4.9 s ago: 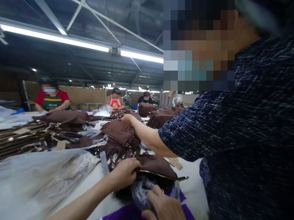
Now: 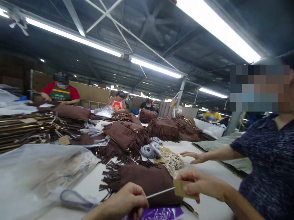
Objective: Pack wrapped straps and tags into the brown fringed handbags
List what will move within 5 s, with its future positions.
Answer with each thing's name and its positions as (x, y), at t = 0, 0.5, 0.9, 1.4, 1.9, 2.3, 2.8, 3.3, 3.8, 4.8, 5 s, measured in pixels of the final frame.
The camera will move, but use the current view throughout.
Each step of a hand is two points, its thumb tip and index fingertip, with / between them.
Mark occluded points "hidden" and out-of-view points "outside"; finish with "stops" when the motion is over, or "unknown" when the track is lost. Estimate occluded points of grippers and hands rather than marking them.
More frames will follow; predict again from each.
kraft paper tag with string: (182, 188) (152, 205) outside (118, 209) (141, 214) (136, 215) (130, 213) (130, 211) (128, 208) (129, 197) (128, 198)
left hand: (149, 204)/(146, 208) (128, 209)/(125, 213) (113, 191)/(111, 194) (109, 201)/(114, 199) (105, 203)/(113, 202) (106, 201)/(108, 203) (106, 194)/(109, 197) (106, 191)/(109, 193) (109, 188)/(112, 186) (113, 184)/(114, 189) (111, 184)/(112, 190)
right hand: (186, 194)/(178, 192) (128, 211)/(125, 202) (119, 190)/(121, 197) (125, 201)/(131, 204) (126, 194)/(126, 199) (121, 194)/(121, 199) (119, 191)/(120, 195) (119, 188)/(120, 192) (114, 188)/(116, 193) (114, 174)/(120, 182) (114, 174)/(120, 182)

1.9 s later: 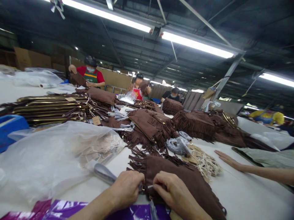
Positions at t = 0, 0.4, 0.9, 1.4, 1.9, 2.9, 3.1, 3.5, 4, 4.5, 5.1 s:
brown fringed handbag: (179, 182) (180, 183) (178, 182) (179, 182) (178, 180) (176, 175) stops
kraft paper tag with string: (175, 216) (169, 214) (161, 209) (162, 207) (161, 204) (161, 192) (160, 193) (158, 190) (153, 188) stops
left hand: (134, 188)/(142, 189) (134, 186)/(137, 188) (135, 179)/(137, 182) (135, 176)/(137, 179) (137, 174)/(140, 173) (141, 171)/(141, 175) (139, 170)/(140, 176) (135, 161)/(132, 164) (139, 159)/(136, 164) (140, 170)/(138, 175) (139, 168)/(137, 169)
right hand: (156, 186)/(155, 192) (150, 184)/(150, 189) (148, 180)/(149, 185) (148, 178)/(149, 182) (143, 176)/(146, 183) (143, 164)/(149, 172) (143, 163)/(148, 171) (148, 177)/(148, 170) (141, 168)/(143, 172) (143, 165)/(144, 170) (151, 178)/(148, 179)

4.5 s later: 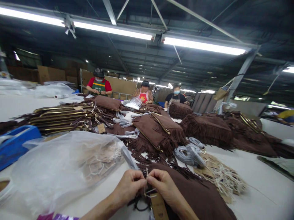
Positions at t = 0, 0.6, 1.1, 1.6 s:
left hand: (145, 184)/(143, 189) (143, 182)/(141, 183) (141, 183)/(143, 183) (147, 193)/(151, 200)
right hand: (148, 179)/(149, 184) (157, 194)/(154, 195) (161, 197)/(157, 202) (148, 184)/(147, 193)

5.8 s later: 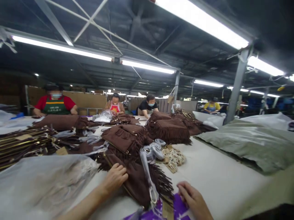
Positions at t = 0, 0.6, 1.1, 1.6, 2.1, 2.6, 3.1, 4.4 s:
brown fringed handbag: (136, 177) (130, 181) (125, 182) (117, 184) stops
translucent plastic bag of tags: (46, 186) (46, 186) (46, 186) (25, 208) (27, 204) (37, 203) (39, 202) (55, 183)
left hand: (125, 175)/(125, 179) outside/(142, 219) outside outside outside outside outside unknown
right hand: (178, 186)/(178, 193) (155, 212)/(145, 204) unknown

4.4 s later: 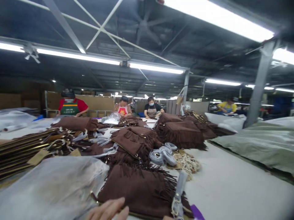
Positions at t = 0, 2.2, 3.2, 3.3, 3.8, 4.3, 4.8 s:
coiled plastic-wrapped strap: (168, 156) (131, 182) (133, 188) (133, 188) (134, 188) (140, 196) (146, 201)

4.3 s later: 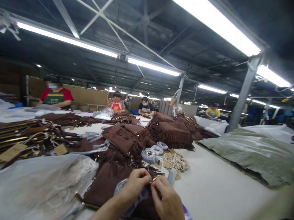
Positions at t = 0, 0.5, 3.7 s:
brown fringed handbag: (117, 186) (117, 186) (124, 181)
coiled plastic-wrapped strap: (129, 194) (138, 202) hidden
left hand: (151, 179)/(150, 183) (148, 184)/(151, 181) unknown
right hand: (154, 185)/(152, 190) (162, 180)/(161, 187) (134, 195)/(135, 204)

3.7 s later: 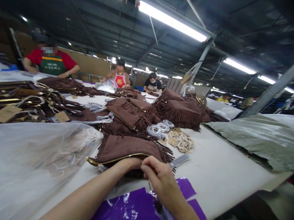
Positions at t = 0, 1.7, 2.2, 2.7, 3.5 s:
right hand: (141, 170)/(142, 177) (155, 163)/(152, 163) (159, 159)/(160, 162) (169, 146)/(163, 152) (167, 151)/(160, 152)

